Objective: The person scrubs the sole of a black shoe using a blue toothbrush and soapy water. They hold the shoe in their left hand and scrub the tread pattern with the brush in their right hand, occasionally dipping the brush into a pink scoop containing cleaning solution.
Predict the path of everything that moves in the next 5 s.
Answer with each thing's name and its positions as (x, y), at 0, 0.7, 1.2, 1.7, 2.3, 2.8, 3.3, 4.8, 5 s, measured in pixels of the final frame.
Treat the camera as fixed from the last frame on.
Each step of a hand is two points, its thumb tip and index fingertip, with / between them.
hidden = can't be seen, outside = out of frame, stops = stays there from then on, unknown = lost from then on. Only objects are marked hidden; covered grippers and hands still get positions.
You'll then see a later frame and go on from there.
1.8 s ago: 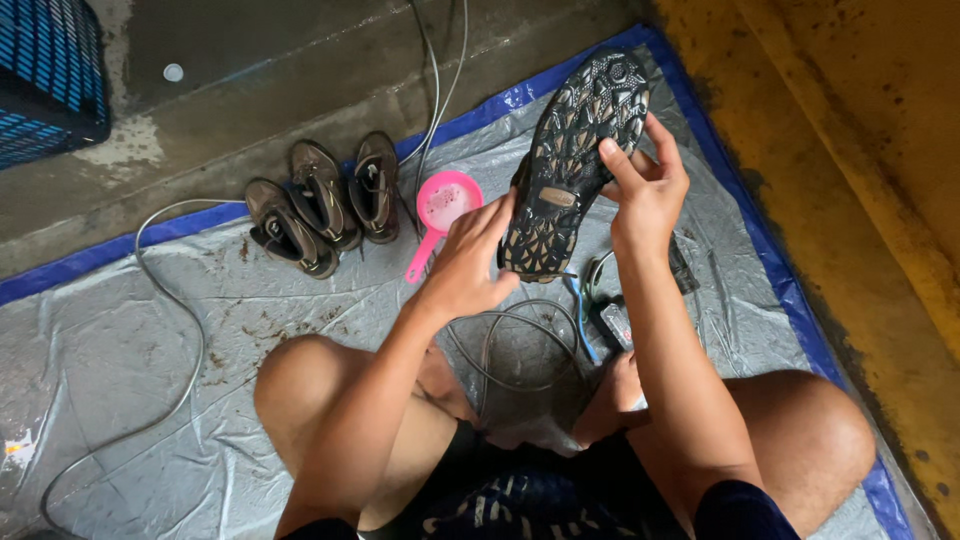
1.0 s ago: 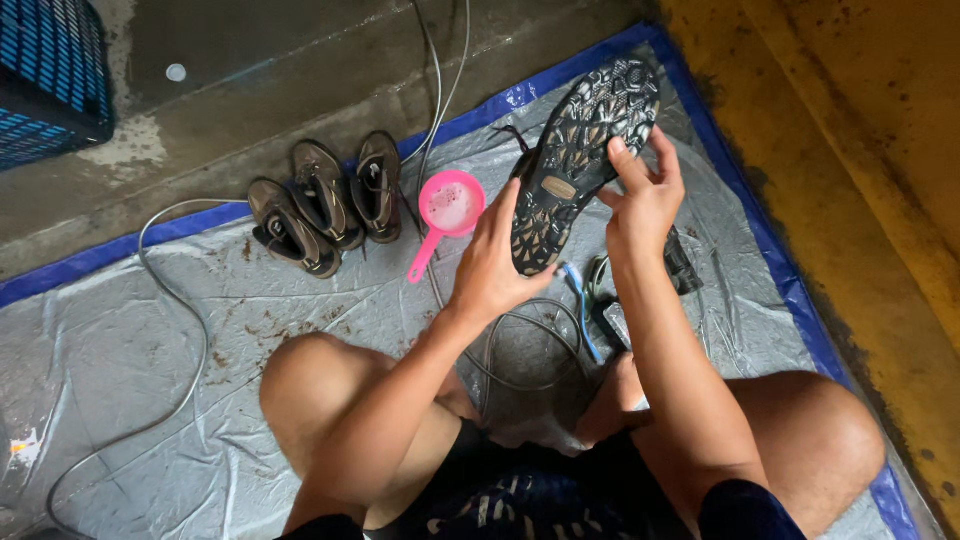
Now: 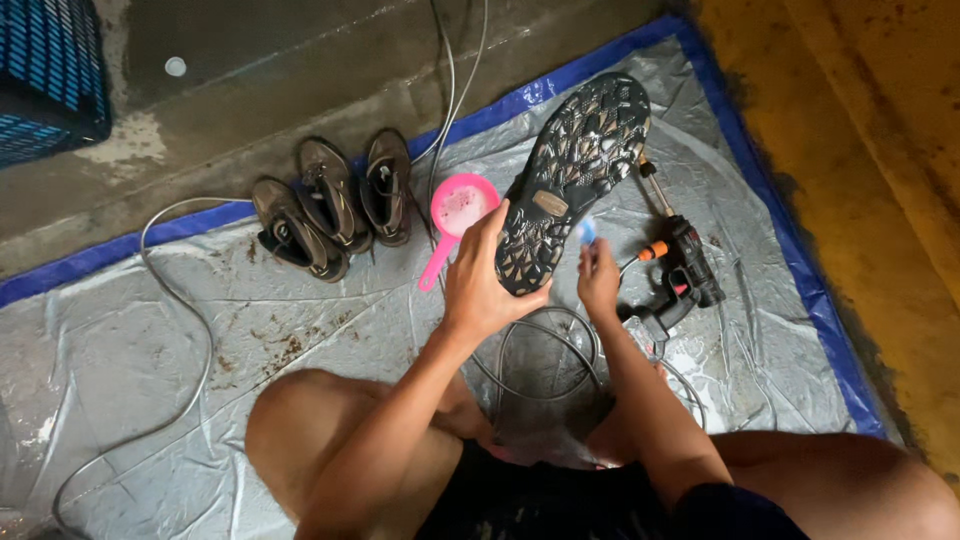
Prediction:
black treaded shoe: (571, 177) (464, 172) (452, 172) (466, 173) (528, 189) (562, 183) (584, 197) (554, 173) (551, 173)
blue scrub brush: (590, 252) (519, 222) (527, 210) (524, 212) (613, 279) (625, 302) (614, 307) (550, 302) (550, 302)
left hand: (547, 287)/(507, 198) (472, 282)/(409, 207) (466, 276)/(402, 213) (481, 277)/(417, 207) (520, 295)/(476, 215) (543, 298)/(491, 215) (553, 311)/(514, 224) (539, 280)/(486, 205) (533, 275)/(485, 203)
right hand: (586, 248)/(588, 245) (521, 233)/(515, 215) (492, 218)/(502, 208) (526, 220)/(519, 199) (586, 285)/(545, 280) (582, 321)/(559, 288) (586, 325)/(554, 274) (556, 253)/(561, 245) (562, 247)/(562, 247)

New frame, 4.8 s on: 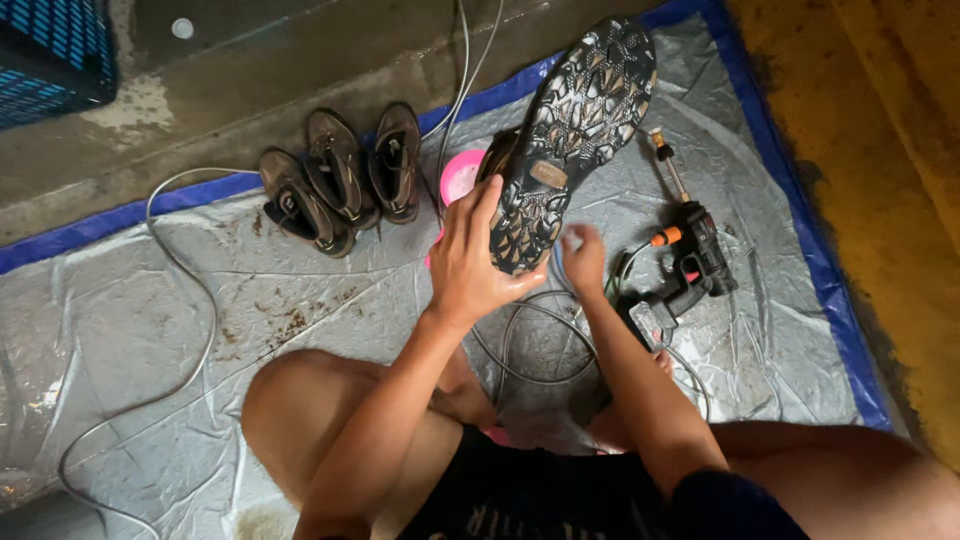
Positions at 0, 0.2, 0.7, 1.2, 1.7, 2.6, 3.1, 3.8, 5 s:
black treaded shoe: (570, 143) (567, 143) (570, 146) (563, 144) (560, 144) (562, 143) (574, 138) (548, 134) (560, 156)
blue scrub brush: (561, 270) (561, 270) (561, 270) (561, 270) (561, 270) (571, 241) (574, 232) (609, 253) (650, 231)
right hand: (565, 236)/(570, 227) (574, 223)/(573, 223) (543, 230)/(539, 234) (569, 227)/(564, 227) (579, 224)/(567, 222) (558, 253)/(559, 249) (576, 242)/(568, 238) (586, 257)/(543, 253) (617, 235)/(578, 214)

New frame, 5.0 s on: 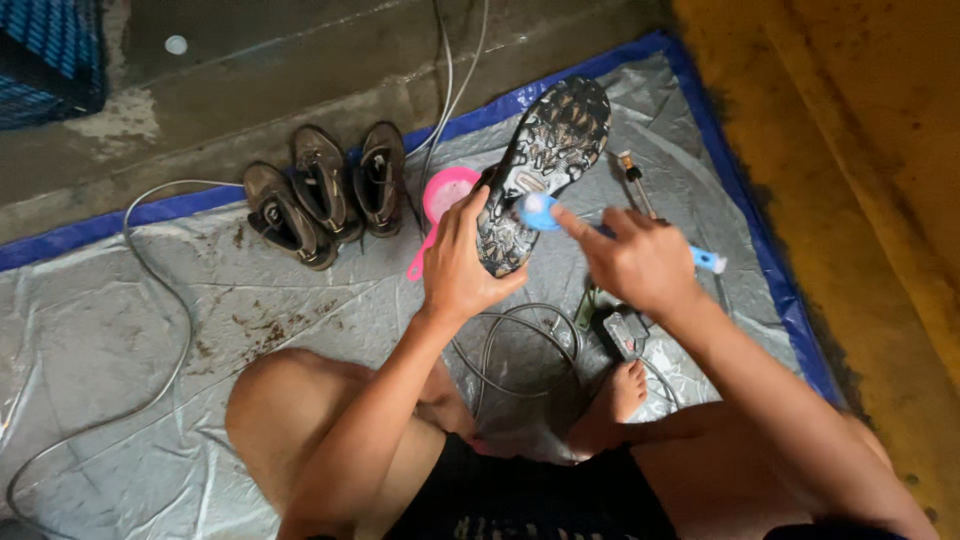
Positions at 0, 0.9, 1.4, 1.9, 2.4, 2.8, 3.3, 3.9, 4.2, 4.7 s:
black treaded shoe: (540, 168) (550, 170) (555, 171) (544, 164) (551, 176) (555, 182) (552, 184) (551, 192) (549, 188) (544, 181)
blue scrub brush: (621, 237) (613, 255) (607, 248) (590, 241) (599, 244) (594, 266) (612, 258) (618, 259) stops
right hand: (591, 242)/(557, 221) (591, 271)/(557, 257) (578, 256)/(550, 246) (557, 234)/(531, 205) (566, 239)/(532, 215) (570, 269)/(529, 254) (579, 265)/(543, 250) (594, 265)/(554, 255) (603, 266)/(561, 255) (602, 266)/(555, 254)

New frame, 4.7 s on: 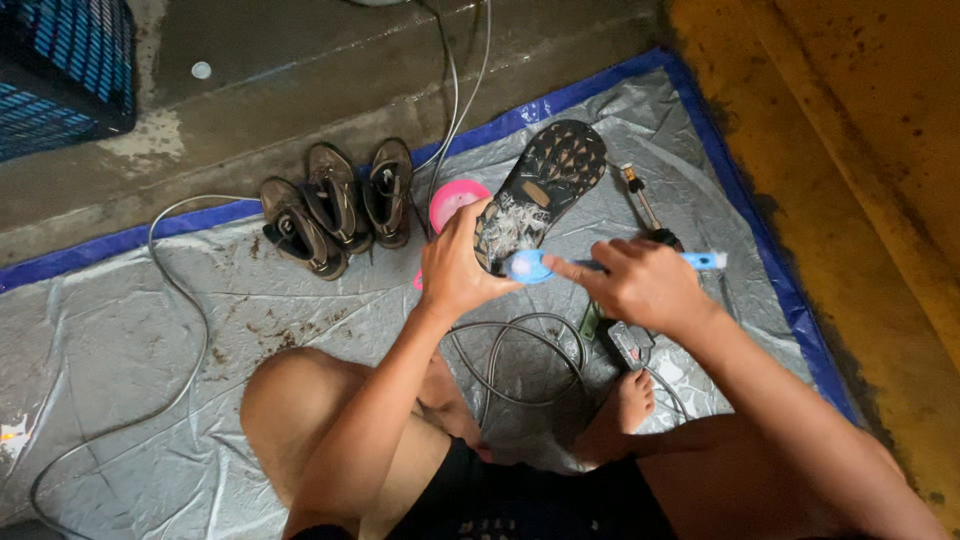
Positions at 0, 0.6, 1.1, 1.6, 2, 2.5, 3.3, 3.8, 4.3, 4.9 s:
black treaded shoe: (538, 192) (545, 190) (546, 190) (552, 196) (554, 204) (559, 212) (553, 208) (558, 217) (551, 211) (540, 211)
blue scrub brush: (615, 264) (623, 256) (635, 236) (613, 258) (619, 240) (619, 245) (616, 248) (632, 241) (636, 248) (623, 279)
left hand: (526, 280)/(491, 200) (532, 276)/(496, 197) (533, 277)/(498, 199) (534, 286)/(504, 202) (537, 287)/(514, 206) (536, 297)/(521, 216) (541, 295)/(512, 215) (544, 300)/(518, 227) (538, 289)/(511, 215) (526, 289)/(499, 216)
right hand: (596, 271)/(549, 260) (592, 263)/(561, 251) (599, 241)/(576, 228) (583, 268)/(545, 257) (587, 244)/(558, 231) (589, 249)/(552, 237) (584, 253)/(564, 244) (601, 240)/(568, 228) (600, 252)/(579, 245) (604, 292)/(565, 278)

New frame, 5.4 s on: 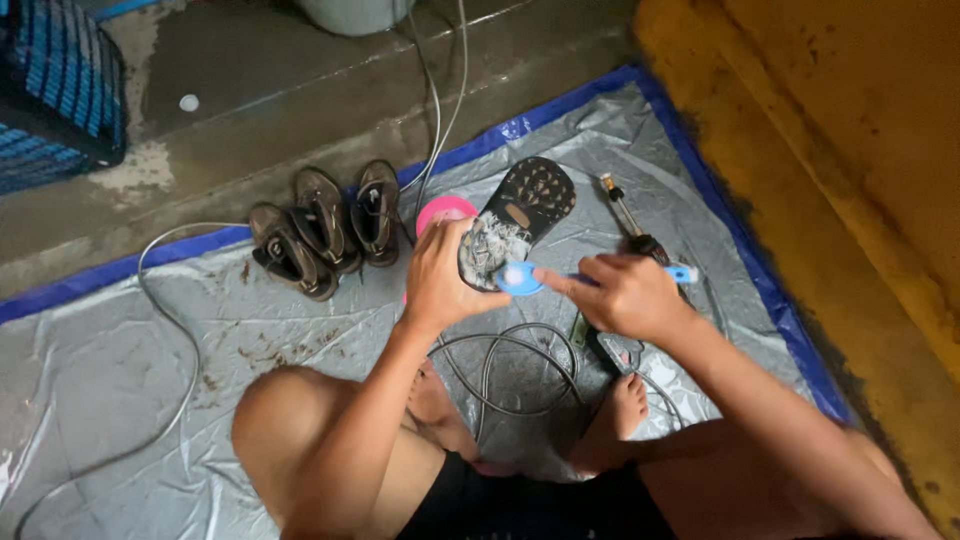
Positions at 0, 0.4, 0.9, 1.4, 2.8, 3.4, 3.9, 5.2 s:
black treaded shoe: (516, 219) (515, 222) (524, 225) (531, 230) (528, 228) (525, 226) (535, 249) (527, 266)
blue scrub brush: (595, 278) (614, 259) (598, 272) (593, 267) (601, 269) (618, 261) (620, 258) (618, 252)
left hand: (515, 292)/(474, 224) (514, 284)/(476, 224) (517, 294)/(484, 225) (520, 295)/(495, 230) (516, 300)/(490, 227) (517, 295)/(485, 225) (533, 319)/(520, 249) (515, 325)/(511, 256)
right hand: (576, 287)/(546, 280) (589, 268)/(560, 258) (576, 288)/(541, 275) (565, 276)/(535, 265) (572, 276)/(545, 263) (586, 262)/(570, 249) (574, 259)/(564, 251) (579, 250)/(570, 251)

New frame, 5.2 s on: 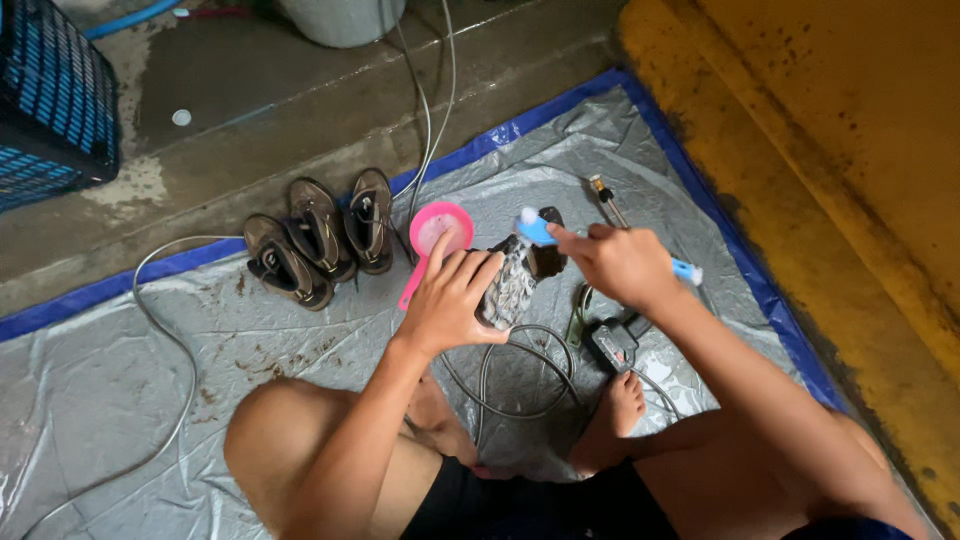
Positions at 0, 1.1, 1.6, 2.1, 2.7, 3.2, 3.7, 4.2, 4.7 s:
black treaded shoe: (519, 267) (506, 234) (500, 229) (495, 227) (502, 242) stops
blue scrub brush: (607, 251) (588, 274) (580, 275) (568, 276) (564, 273) (560, 294) (569, 297) stops
left hand: (509, 326)/(502, 258) (502, 301)/(466, 233) (499, 292)/(458, 229) (500, 288)/(456, 225) (505, 298)/(472, 233) (502, 299)/(467, 233) (504, 296)/(471, 233) stops
right hand: (569, 250)/(560, 251) (562, 275)/(538, 257) (555, 273)/(537, 261) (545, 274)/(529, 254) (537, 274)/(509, 258) (531, 299)/(507, 283) (542, 299)/(517, 284) (538, 292)/(518, 277) (542, 292)/(517, 275)

